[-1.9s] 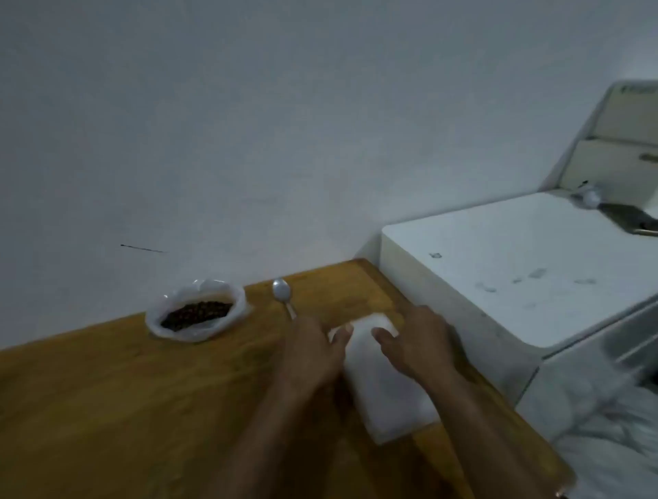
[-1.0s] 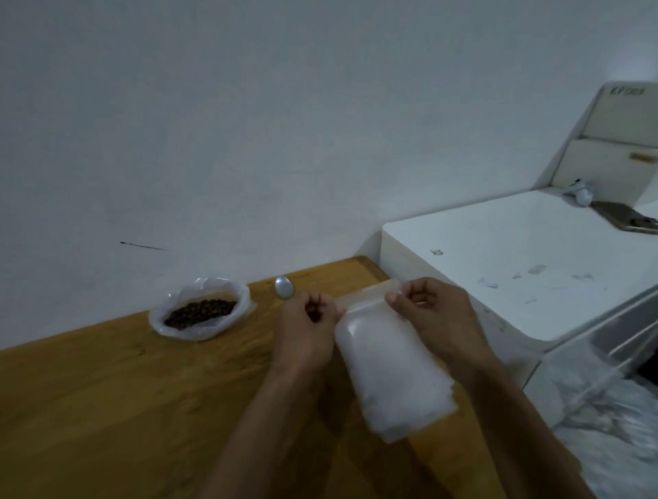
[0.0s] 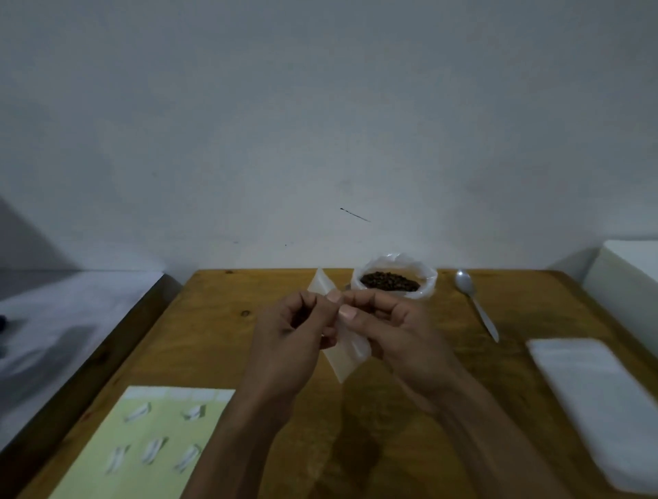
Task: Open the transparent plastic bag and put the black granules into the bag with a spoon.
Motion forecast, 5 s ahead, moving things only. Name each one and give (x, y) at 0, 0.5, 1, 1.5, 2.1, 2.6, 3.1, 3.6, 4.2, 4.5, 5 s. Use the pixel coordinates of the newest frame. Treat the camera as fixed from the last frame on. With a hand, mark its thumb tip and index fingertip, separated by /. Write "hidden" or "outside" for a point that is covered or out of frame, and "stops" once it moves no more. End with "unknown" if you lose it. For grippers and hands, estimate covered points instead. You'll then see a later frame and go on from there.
transparent zip plastic bag: (339, 331) (345, 331) (372, 310) (371, 315) (367, 314) (366, 306) (357, 306) (352, 302) (340, 308) (346, 310) (352, 314)
metal spoon: (474, 300) (474, 300) (474, 300) (474, 300) (474, 300) (474, 300) (473, 294) (471, 278) (436, 255) (429, 270) (428, 285)
left hand: (341, 291)/(345, 316) (345, 280)/(353, 318) (372, 291)/(369, 317) (378, 285)/(358, 303) (394, 357)/(365, 288) (401, 350)/(373, 268) (387, 301)/(347, 262) (379, 297)/(344, 262) (374, 302)/(334, 261) (383, 305)/(344, 260) (394, 313)/(356, 266)
right hand: (347, 311)/(334, 302) (350, 304)/(337, 308) (376, 296)/(365, 292) (385, 296)/(362, 275) (367, 313)/(357, 303) (364, 322)/(358, 291) (465, 277)/(462, 279) (483, 279)/(484, 285) (454, 239)/(448, 241) (428, 266)/(424, 261) (448, 272)/(432, 286)

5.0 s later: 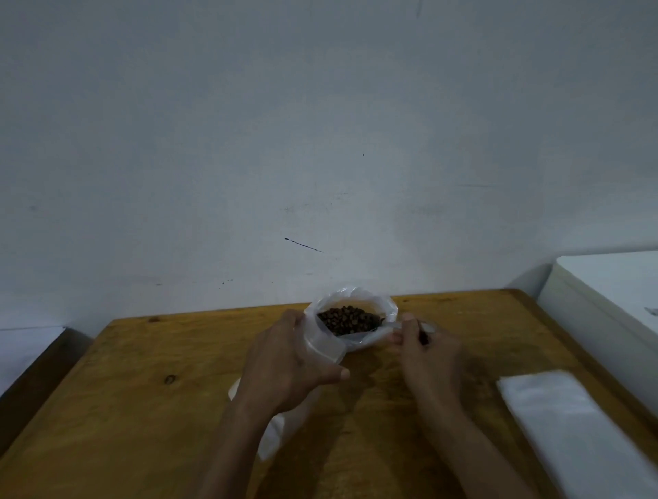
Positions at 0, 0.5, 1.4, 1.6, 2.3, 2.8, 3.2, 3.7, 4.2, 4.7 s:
transparent zip plastic bag: (300, 383) (297, 381) (286, 375) (275, 375) (281, 385) (298, 395) (294, 397) (286, 388) (284, 384) (290, 387)
metal spoon: (389, 325) (390, 311) (390, 311) (385, 318) (393, 320) (380, 326) (373, 331) (392, 312) (376, 329) (389, 313)
left hand: (351, 373)/(305, 310) (346, 364)/(299, 309) (333, 365)/(291, 305) (319, 360)/(279, 307) (328, 369)/(287, 313) (347, 383)/(305, 318) (344, 383)/(303, 320) (333, 380)/(291, 313) (328, 372)/(286, 318) (339, 378)/(295, 315)
right hand: (410, 312)/(393, 329) (421, 304)/(407, 309) (406, 306)/(397, 305) (391, 314)/(384, 310) (416, 312)/(406, 320) (411, 306)/(397, 316) (405, 313)/(390, 318) (416, 304)/(403, 304) (395, 317)/(386, 322) (418, 301)/(409, 305)

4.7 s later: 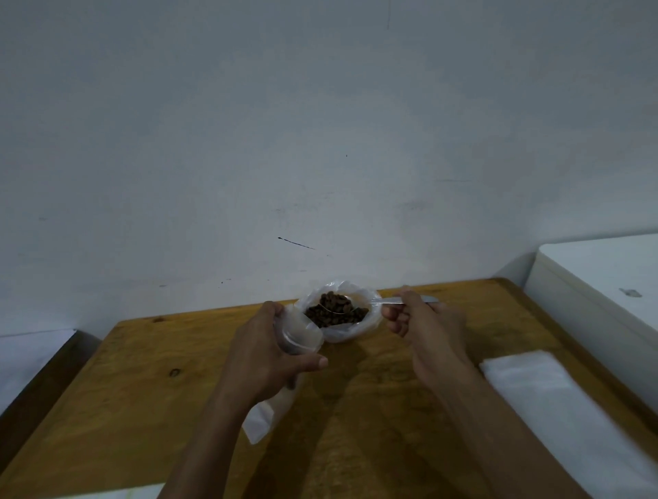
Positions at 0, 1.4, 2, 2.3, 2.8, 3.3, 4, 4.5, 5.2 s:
transparent zip plastic bag: (284, 372) (282, 367) (273, 336) (275, 338) (285, 347) (283, 357) (304, 384) (283, 401) outside
metal spoon: (374, 301) (371, 298) (378, 305) (372, 316) (365, 325) (358, 335) stops
left hand: (328, 362)/(288, 307) (327, 349)/(286, 304) (315, 338)/(263, 292) (321, 338)/(265, 291) (299, 306)/(268, 281) (268, 302)/(273, 301) (295, 321)/(302, 321) (285, 337)/(292, 335) (212, 413)/(217, 428)
right hand: (401, 289)/(393, 294) (396, 289)/(385, 293) (398, 297)/(387, 299) (385, 306)/(380, 305) (306, 321)/(300, 315) (312, 305)/(317, 293) (315, 324)/(312, 321) (312, 334)/(309, 333) (291, 424)/(297, 422)

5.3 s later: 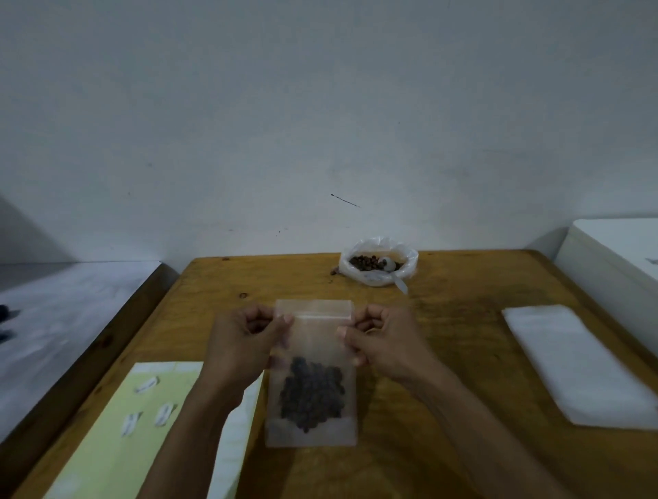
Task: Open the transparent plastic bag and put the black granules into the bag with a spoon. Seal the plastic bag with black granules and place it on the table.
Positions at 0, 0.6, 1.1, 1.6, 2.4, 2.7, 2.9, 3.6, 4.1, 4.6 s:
transparent zip plastic bag: (313, 374) (300, 387) (328, 357) stops
transparent zip plastic bag: hidden hidden hidden (563, 364) (573, 327) (460, 306) (391, 309) (337, 276) (364, 272) (362, 262)
left hand: (289, 313)/(291, 321) (287, 335)/(275, 321) (380, 302)/(362, 291) (530, 319)/(518, 339) (520, 275)/(521, 273) (433, 248)/(432, 267) (378, 243)/(379, 257) (342, 230)/(347, 251) (361, 244)/(370, 259) (357, 250)/(362, 272)
right hand: (342, 331)/(347, 329) (326, 347)/(332, 322) (417, 305)/(418, 297) (550, 328)/(578, 316) (591, 278)/(600, 269) (479, 264)/(481, 259) (416, 255)/(413, 258) (349, 253)/(336, 249) (367, 260)/(357, 247) (375, 253)/(371, 263)

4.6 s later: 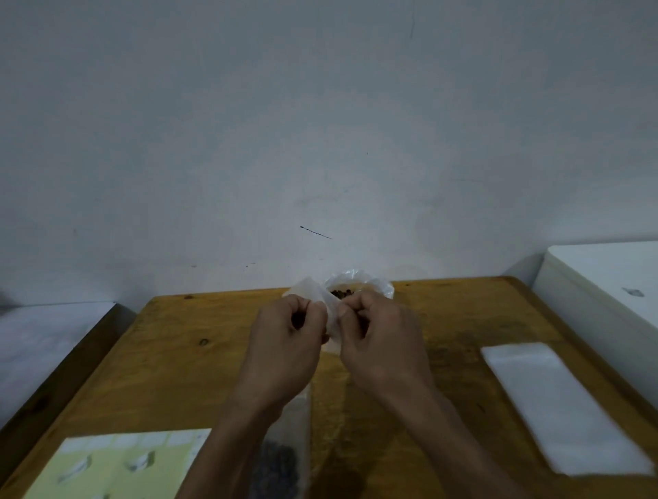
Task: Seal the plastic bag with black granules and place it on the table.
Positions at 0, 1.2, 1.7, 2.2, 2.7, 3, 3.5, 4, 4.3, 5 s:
transparent zip plastic bag: (325, 317) (324, 334) (298, 346) (298, 336) (302, 329) (305, 334) (303, 336) (303, 340) (302, 339) (296, 338)
metal spoon: hidden hidden (371, 313) (379, 309) (382, 297) (378, 300) (381, 286) (368, 288) (379, 278) (372, 307)
left hand: (320, 301)/(327, 325) (363, 383)/(335, 290) (346, 358)/(306, 297) (339, 338)/(297, 290) (341, 339)/(301, 290) (346, 338)/(305, 287) (346, 336)/(303, 288) (348, 333)/(307, 285) (345, 333)/(304, 286) (341, 334)/(301, 286)
right hand: (340, 304)/(337, 315) (325, 330)/(320, 312) (365, 295)/(363, 296) (388, 312)/(389, 305) (402, 287)/(391, 290) (401, 291)/(388, 300) (421, 274)/(409, 281) (410, 271)/(394, 275) (423, 267)/(407, 268) (394, 301)/(385, 301)

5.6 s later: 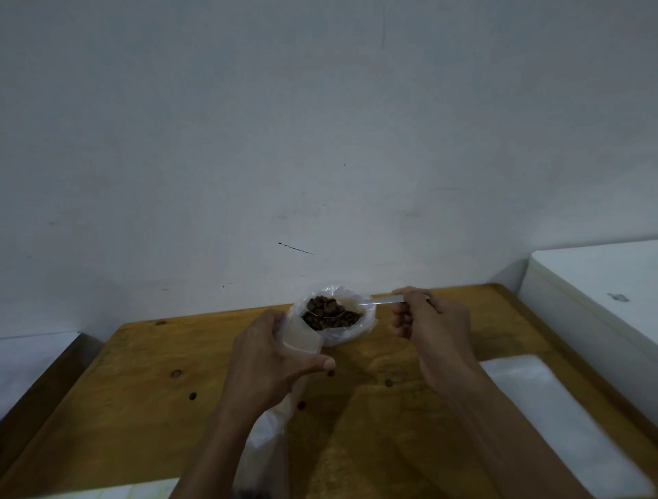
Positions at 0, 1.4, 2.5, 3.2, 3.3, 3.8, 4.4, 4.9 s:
transparent zip plastic bag: (288, 376) (282, 373) (283, 373) (287, 349) (289, 354) (292, 330) (315, 402) (308, 425)
metal spoon: (365, 302) (365, 321) (368, 295) (366, 329) (366, 329) hidden hidden hidden
left hand: (335, 364)/(289, 312) (330, 358)/(286, 310) (329, 354)/(284, 303) (288, 320)/(264, 303) (288, 323)/(265, 304) (256, 295)/(270, 291) (297, 347)/(304, 346) (300, 364)/(305, 364)
right hand: (405, 290)/(393, 294) (394, 316)/(381, 318) (406, 288)/(392, 288) (308, 354)/(305, 313) (300, 349)/(298, 324) (311, 285)/(303, 287) (312, 350)/(318, 329) (320, 361)/(316, 354)

